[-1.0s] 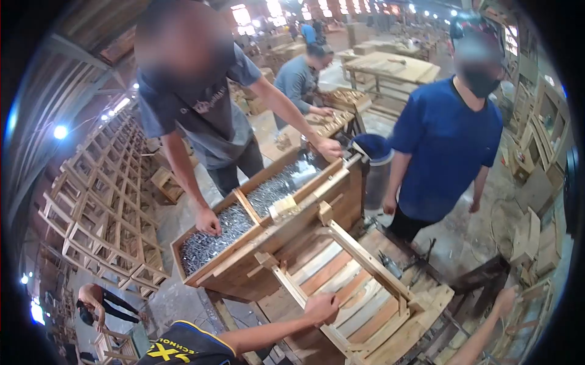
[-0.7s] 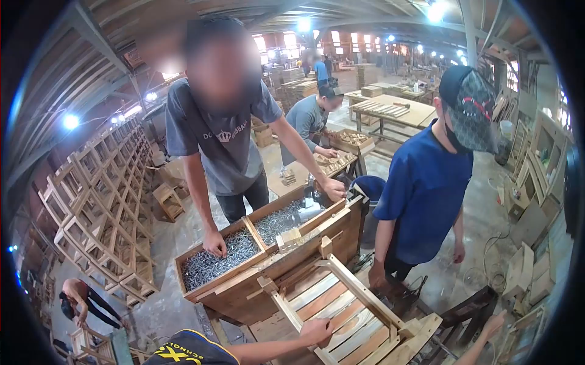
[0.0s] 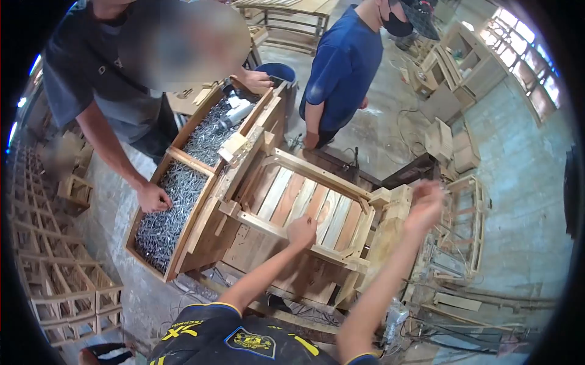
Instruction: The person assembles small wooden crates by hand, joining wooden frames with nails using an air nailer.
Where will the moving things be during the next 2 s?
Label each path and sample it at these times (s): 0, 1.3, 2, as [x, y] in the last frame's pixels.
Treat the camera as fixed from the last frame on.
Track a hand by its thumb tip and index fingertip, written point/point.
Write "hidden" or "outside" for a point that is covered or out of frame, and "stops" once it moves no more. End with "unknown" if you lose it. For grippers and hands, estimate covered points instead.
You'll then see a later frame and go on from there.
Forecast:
slatted wooden crate frame: [302, 205] [325, 219] [318, 219]
left hand: [313, 220]/[310, 224] [316, 193]/[309, 185] [276, 214]/[270, 208]
right hand: [439, 188]/[429, 184] [336, 253]/[339, 254] [345, 251]/[352, 250]

